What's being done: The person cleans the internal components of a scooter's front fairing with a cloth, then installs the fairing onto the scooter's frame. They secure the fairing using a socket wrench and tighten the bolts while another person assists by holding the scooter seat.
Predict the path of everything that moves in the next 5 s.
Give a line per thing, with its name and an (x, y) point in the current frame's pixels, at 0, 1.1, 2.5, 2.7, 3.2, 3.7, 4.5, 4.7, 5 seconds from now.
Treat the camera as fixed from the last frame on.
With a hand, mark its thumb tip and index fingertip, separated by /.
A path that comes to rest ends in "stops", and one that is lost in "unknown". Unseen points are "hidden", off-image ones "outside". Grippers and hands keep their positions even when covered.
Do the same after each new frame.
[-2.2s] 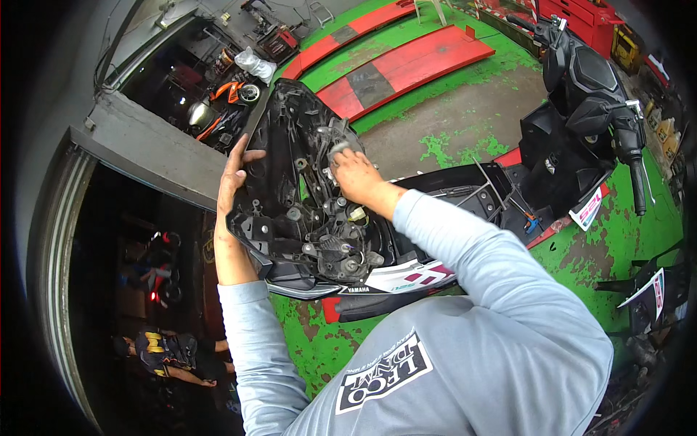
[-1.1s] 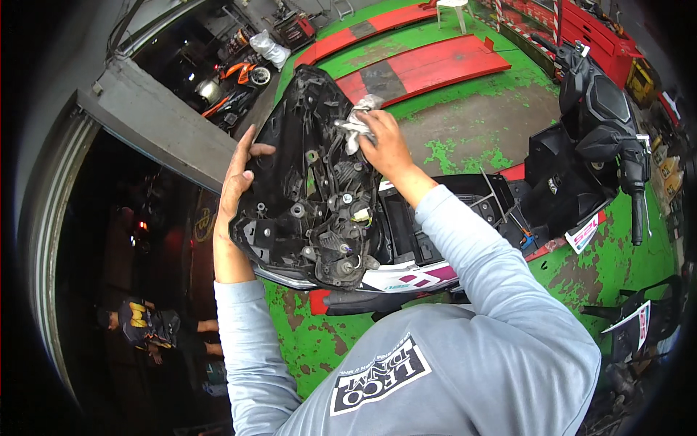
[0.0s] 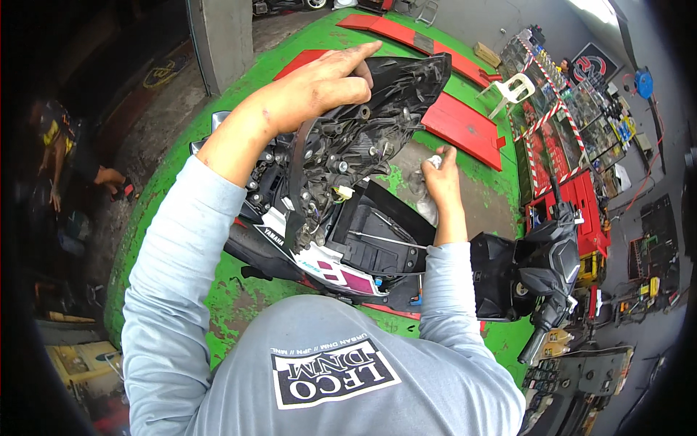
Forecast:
black scooter front fairing: (354, 131) (349, 133) (347, 141) (345, 140) (332, 142) (337, 139) (344, 154) (338, 152) (346, 149)
white cleaning cloth: (428, 185) (414, 129) (439, 108) (407, 136) (395, 137) (410, 115) (417, 87) (449, 103) (448, 100)
left hand: (357, 98)/(386, 45) (355, 103)/(390, 46) (348, 97)/(372, 44) (355, 106)/(379, 51) (338, 115)/(339, 101) (333, 109)/(356, 55) (345, 111)/(378, 49) (337, 111)/(373, 49) (343, 111)/(375, 48)
right hand: (427, 162)/(442, 149) (406, 131)/(415, 121) (437, 121)/(441, 100) (405, 148)/(412, 126) (404, 126)/(391, 120) (400, 130)/(416, 106) (422, 92)/(424, 78) (472, 105)/(467, 82) (460, 101)/(468, 85)

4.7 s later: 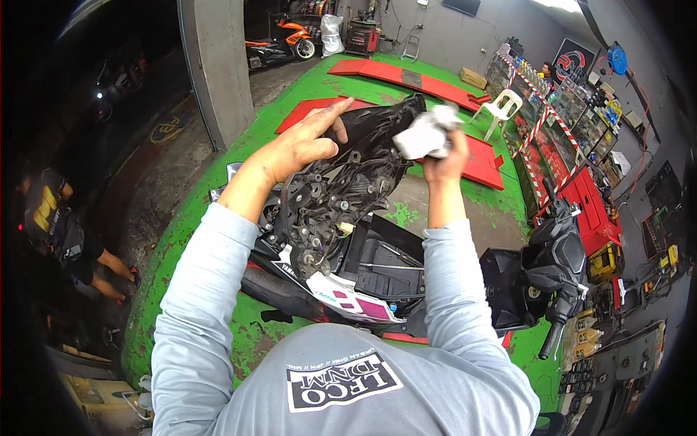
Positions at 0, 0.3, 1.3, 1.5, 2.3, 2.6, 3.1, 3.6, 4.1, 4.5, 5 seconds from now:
black scooter front fairing: (335, 185) (341, 182) (343, 179) (346, 179) (344, 179) (343, 177) (347, 176) (342, 173) (338, 176) (335, 178) (347, 174)
white cleaning cloth: (426, 133) (426, 130) (397, 122) (428, 119) (392, 126) (429, 109) (399, 120) (416, 121) (403, 140) (400, 170) (355, 220)
left hand: (330, 152)/(352, 100) (334, 151)/(354, 99) (335, 146)/(355, 99) (331, 144)/(351, 98) (318, 145)/(349, 98) (310, 139)/(337, 93) (317, 145)/(342, 95) (311, 141)/(339, 93) (321, 139)/(349, 93) (310, 136)/(342, 96) (313, 134)/(337, 92)
right hand: (445, 130)/(438, 112) (435, 129)/(441, 114) (411, 121)/(403, 113) (446, 119)/(441, 109) (403, 133)/(387, 110) (442, 119)/(440, 95) (398, 135)/(406, 113) (416, 137)/(421, 113) (399, 153)/(406, 136) (410, 185)/(408, 171) (349, 247)/(349, 223)

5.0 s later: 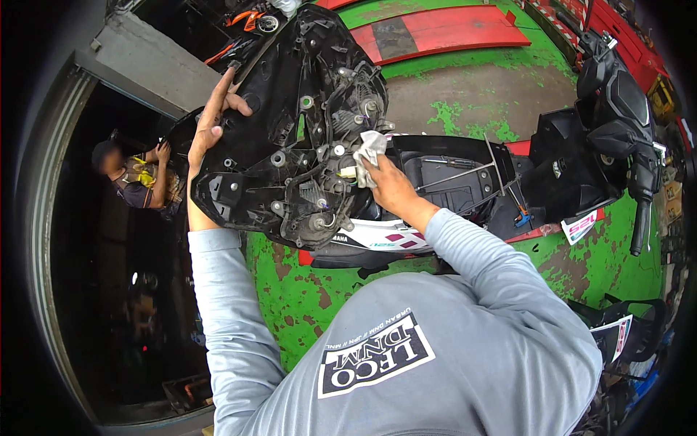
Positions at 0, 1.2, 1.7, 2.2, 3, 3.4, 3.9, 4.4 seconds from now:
white cleaning cloth: (369, 156) (357, 151) (376, 176) (379, 183) (367, 202) (368, 210) (303, 162) (281, 160)
left hand: (218, 134)/(236, 69) (221, 124)/(239, 66) (213, 111)/(236, 67) (207, 123)/(230, 78) (209, 126)/(228, 78) (215, 124)/(232, 71) (230, 118)/(236, 65) (235, 121)/(237, 66)
right hand: (378, 186)/(364, 162) (371, 162)/(360, 146) (357, 181)/(363, 172) (380, 167)/(364, 173) (361, 191)/(348, 194) (378, 186)/(366, 201) (306, 187)/(303, 165) (287, 187)/(283, 177)

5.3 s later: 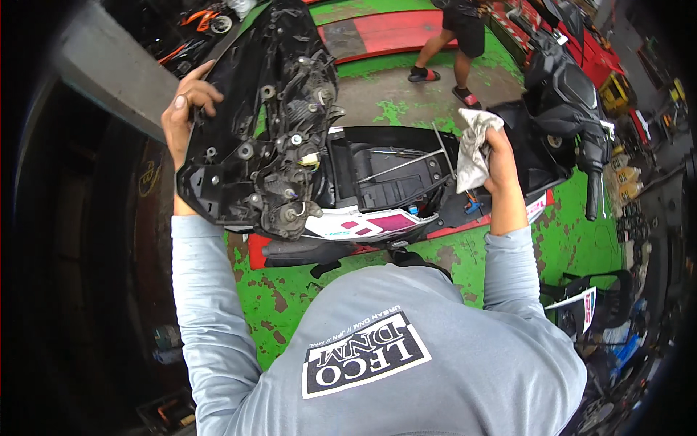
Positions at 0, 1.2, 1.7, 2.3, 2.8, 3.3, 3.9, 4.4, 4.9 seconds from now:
black scooter front fairing: (264, 129) (242, 95) (316, 81) (385, 116) (505, 306) (585, 348) hidden (675, 146) (650, 114)
white cleaning cloth: (475, 148) (460, 280) (444, 361) outside outside hidden hidden hidden hidden
left hand: (181, 95)/(212, 108) (179, 46)/(196, 40) (224, 2)/outside outside (526, 227)/(505, 241) (631, 277)/(612, 290) unknown
right hand: (482, 130)/(475, 111) (460, 279)/(466, 274) (443, 358)/(453, 357) outside outside (537, 388)/(584, 379) unknown

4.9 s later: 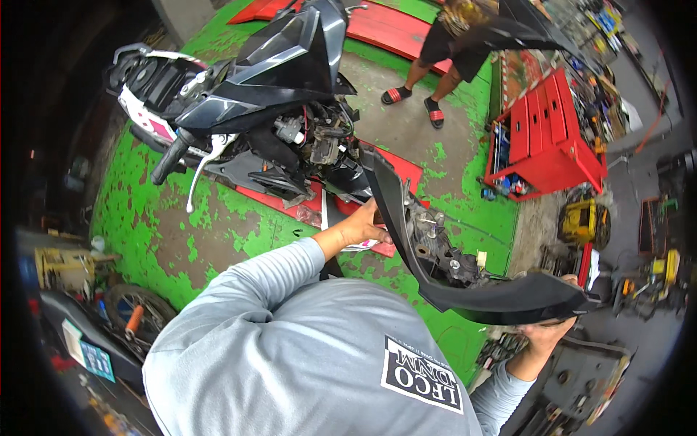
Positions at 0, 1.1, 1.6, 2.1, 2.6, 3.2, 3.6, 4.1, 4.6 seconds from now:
black scooter front fairing: (457, 267) (371, 169) (429, 179) (423, 171) (391, 163) (428, 165) (428, 165) (430, 172) (429, 180)
left hand: (393, 242)/(399, 198) (361, 209)/(329, 214) (390, 237)/(349, 214) (377, 229)/(352, 218) (368, 225)/(349, 216) (378, 220)/(361, 210) (380, 223)/(378, 210) (372, 159)/(369, 156) (370, 159)/(376, 159)
right hand: (518, 326)/(559, 289) (436, 138)/(427, 139) (455, 144)/(436, 150) (458, 132)/(442, 138) (371, 99)/(374, 89) (409, 182)/(411, 171) (408, 172)/(406, 164) (400, 169)/(396, 162) (397, 171)/(395, 165)

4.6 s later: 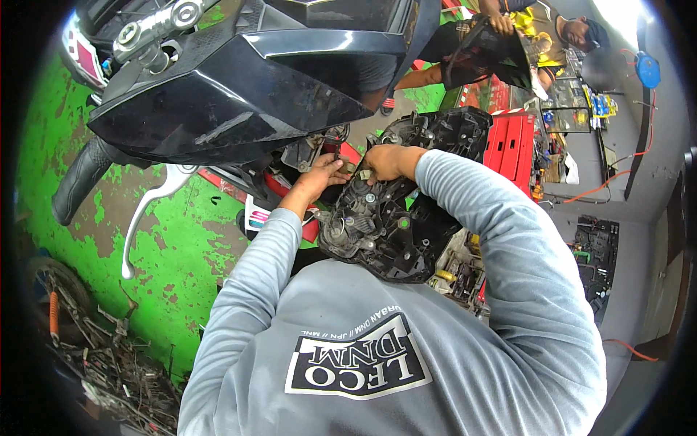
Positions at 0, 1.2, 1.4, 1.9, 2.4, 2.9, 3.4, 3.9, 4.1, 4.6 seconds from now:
left hand: (342, 160)/(347, 159) (344, 159)/(345, 158) (345, 161)/(345, 159) (346, 163)/(345, 161) (350, 163)/(346, 162) (353, 171)/(349, 165) stops

